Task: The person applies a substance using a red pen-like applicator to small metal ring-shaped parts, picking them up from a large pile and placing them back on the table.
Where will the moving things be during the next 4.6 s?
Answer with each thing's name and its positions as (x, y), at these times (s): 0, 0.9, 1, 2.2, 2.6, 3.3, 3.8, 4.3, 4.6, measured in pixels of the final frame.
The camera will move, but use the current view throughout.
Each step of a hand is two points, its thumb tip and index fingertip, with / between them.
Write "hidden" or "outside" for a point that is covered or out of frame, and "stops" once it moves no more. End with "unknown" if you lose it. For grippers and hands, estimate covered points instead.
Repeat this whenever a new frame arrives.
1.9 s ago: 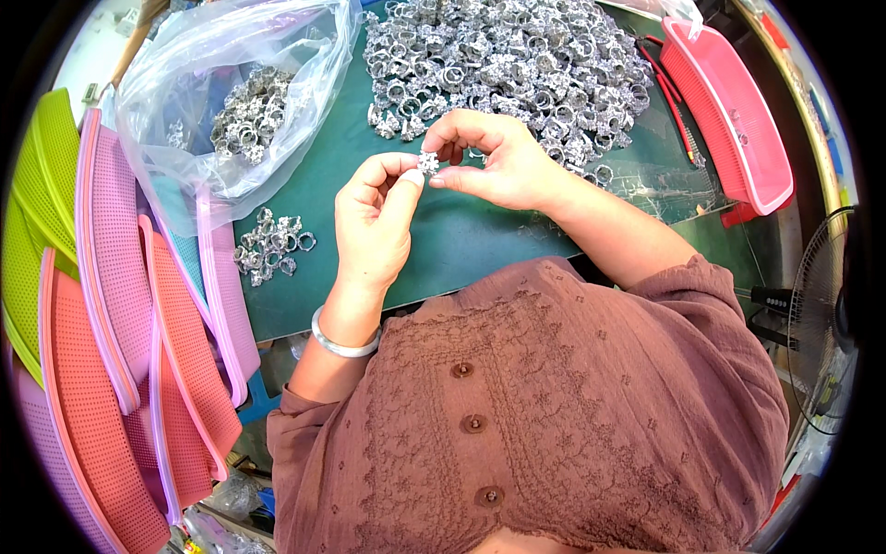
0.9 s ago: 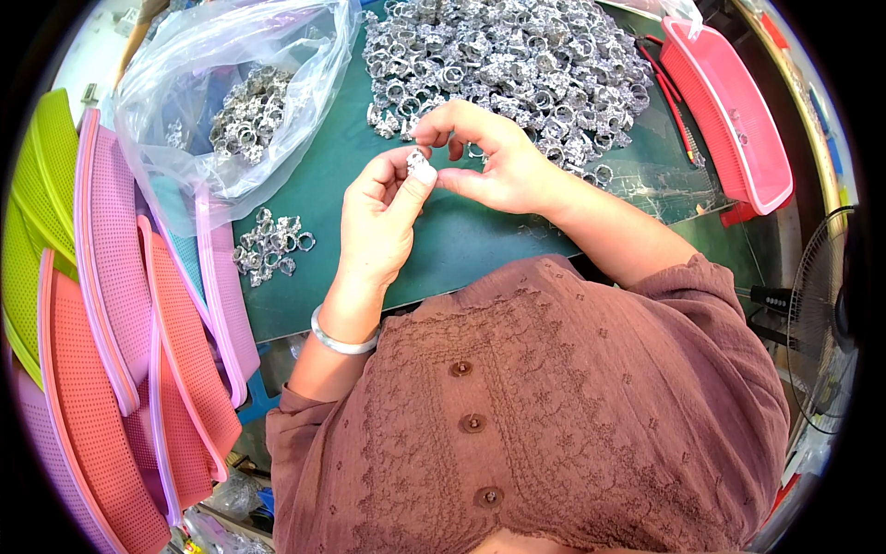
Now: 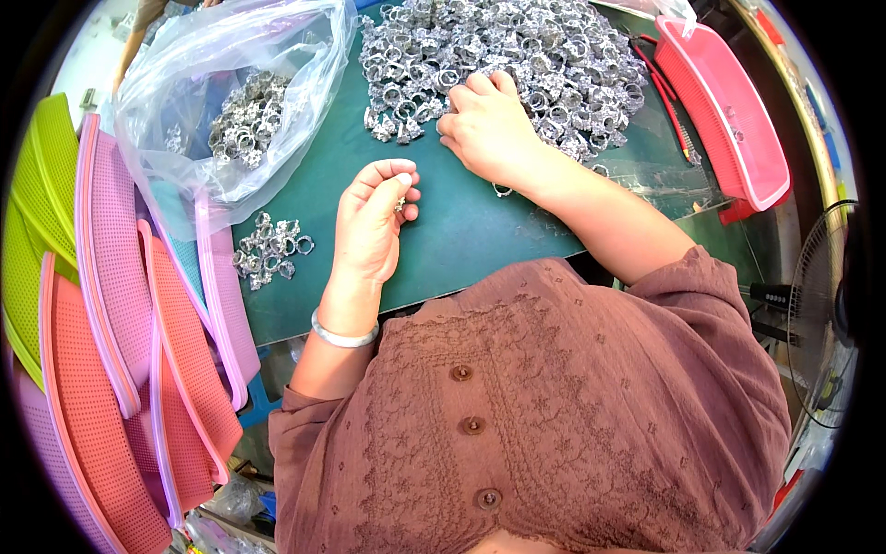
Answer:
silver ornate ring: (400, 204) (376, 208) (361, 213) (385, 212) stops
silver ornate ring: hidden (403, 169) (385, 173) (414, 179) (417, 180) stops
left hand: (402, 176)/(409, 166) (413, 187)/(400, 157) (392, 190)/(379, 166) (427, 191)/(415, 166) (428, 195)/(412, 167) (431, 197)/(413, 169) stops
right hand: (452, 138)/(456, 132) (444, 151)/(434, 140) (456, 128)/(446, 121) (439, 181)/(426, 162) (442, 185)/(426, 165) stops

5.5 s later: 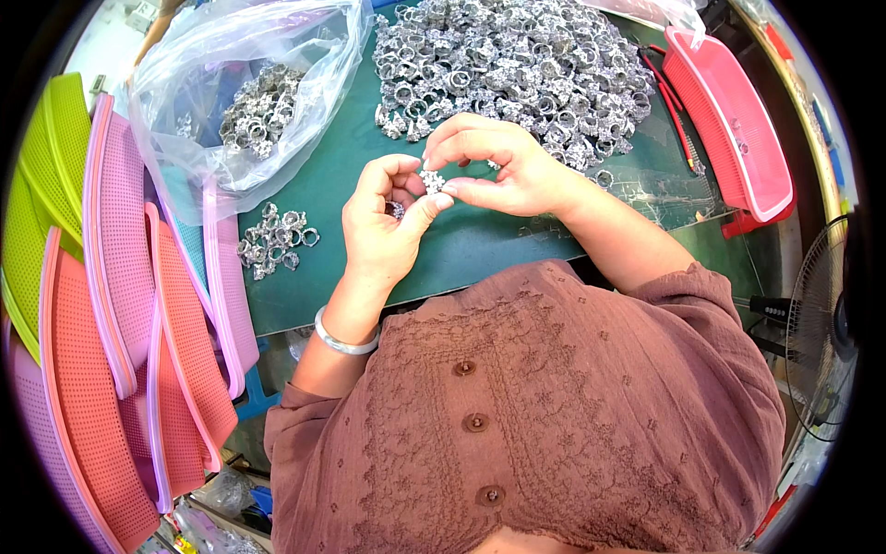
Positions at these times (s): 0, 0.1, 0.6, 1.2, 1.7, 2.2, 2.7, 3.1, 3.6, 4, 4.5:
silver ornate ring: (395, 209) (395, 210) (406, 215) (419, 221) hidden hidden hidden hidden hidden hidden hidden
silver ornate ring: (432, 181) (434, 179) (433, 177) (413, 206) hidden hidden hidden hidden hidden hidden hidden
silver ornate ring: hidden hidden hidden hidden (456, 165) (435, 172) (437, 173) (437, 174) (437, 175) (434, 178) (417, 183)
left hand: (446, 196)/(422, 170) (447, 197)/(425, 177) (441, 189)/(437, 181) (411, 185)/(421, 171) (444, 192)/(446, 180) (438, 187)/(435, 181) (437, 190)/(438, 179) (436, 188)/(437, 178) (433, 185)/(433, 178) (445, 189)/(440, 167) (436, 198)/(422, 164)
right hand: (455, 187)/(438, 167) (457, 190)/(439, 168) (455, 186)/(425, 153) (507, 150)/(490, 145) (463, 153)/(464, 154) (454, 181)/(429, 163) (451, 190)/(431, 169) (452, 192)/(433, 167) (454, 194)/(435, 165) (457, 188)/(425, 143) (485, 133)/(461, 115)

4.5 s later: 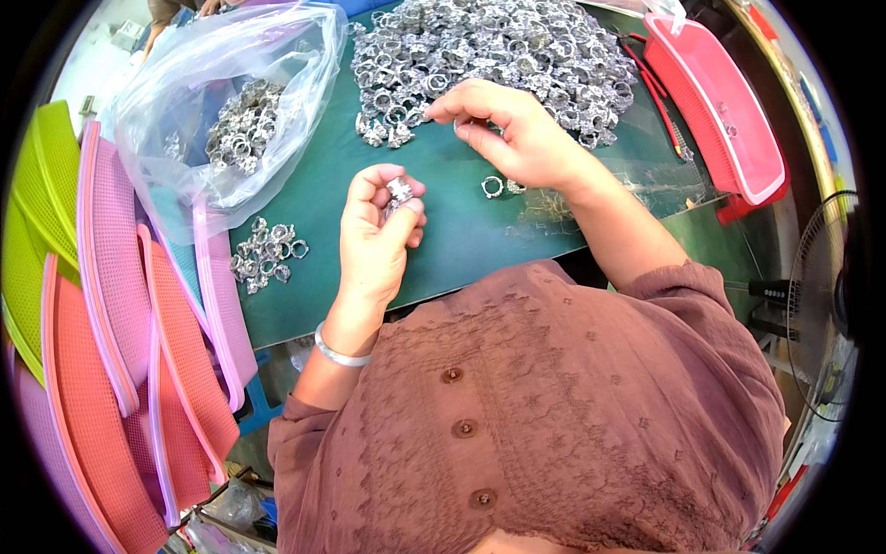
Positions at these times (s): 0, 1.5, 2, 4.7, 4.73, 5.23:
left hand: (418, 203)/(403, 170) (417, 193)/(423, 183) (409, 190)/(415, 181) (413, 192)/(417, 182) (414, 193)/(417, 182) (418, 187)/(430, 184)
right hand: (464, 135)/(438, 119) (434, 199)/(424, 170) (434, 195)/(418, 164) (434, 192)/(422, 165) (434, 191)/(423, 165) (440, 193)/(414, 171)

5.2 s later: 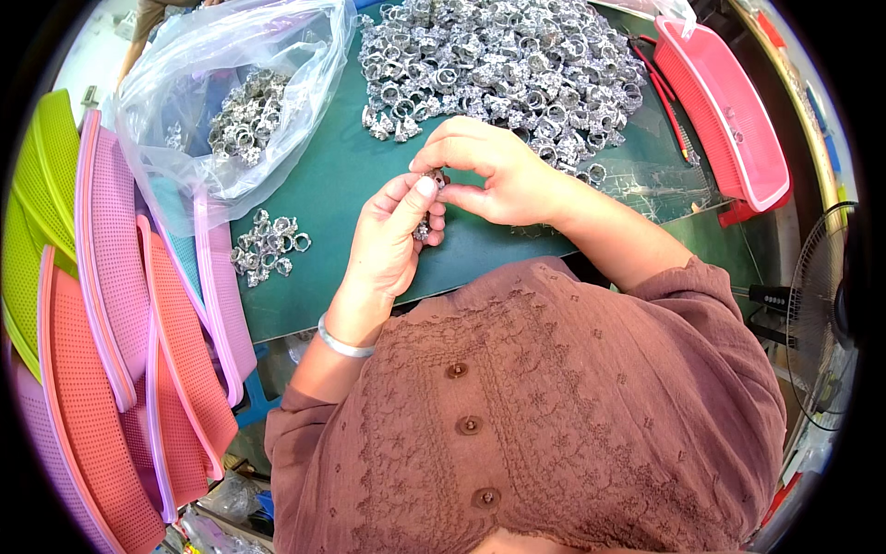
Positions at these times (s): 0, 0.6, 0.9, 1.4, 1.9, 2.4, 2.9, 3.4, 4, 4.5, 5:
silver ornate ring: (436, 179) (412, 179) (392, 185) (394, 201) hidden hidden hidden hidden hidden hidden hidden
silver ornate ring: hidden hidden hidden hidden (461, 127) (420, 163) (419, 164) (420, 165) (421, 165) (417, 173) (445, 177)
left hand: (425, 182)/(437, 180) (417, 199)/(415, 161) (374, 186)/(400, 164) (386, 178)/(411, 175) (411, 184)/(416, 175) stops
right hand: (447, 189)/(422, 166) (500, 108)/(480, 107) (508, 134)/(493, 131) (494, 141)/(492, 136) (473, 136)/(467, 131) (435, 167)/(427, 168) (434, 171)/(429, 169) unknown

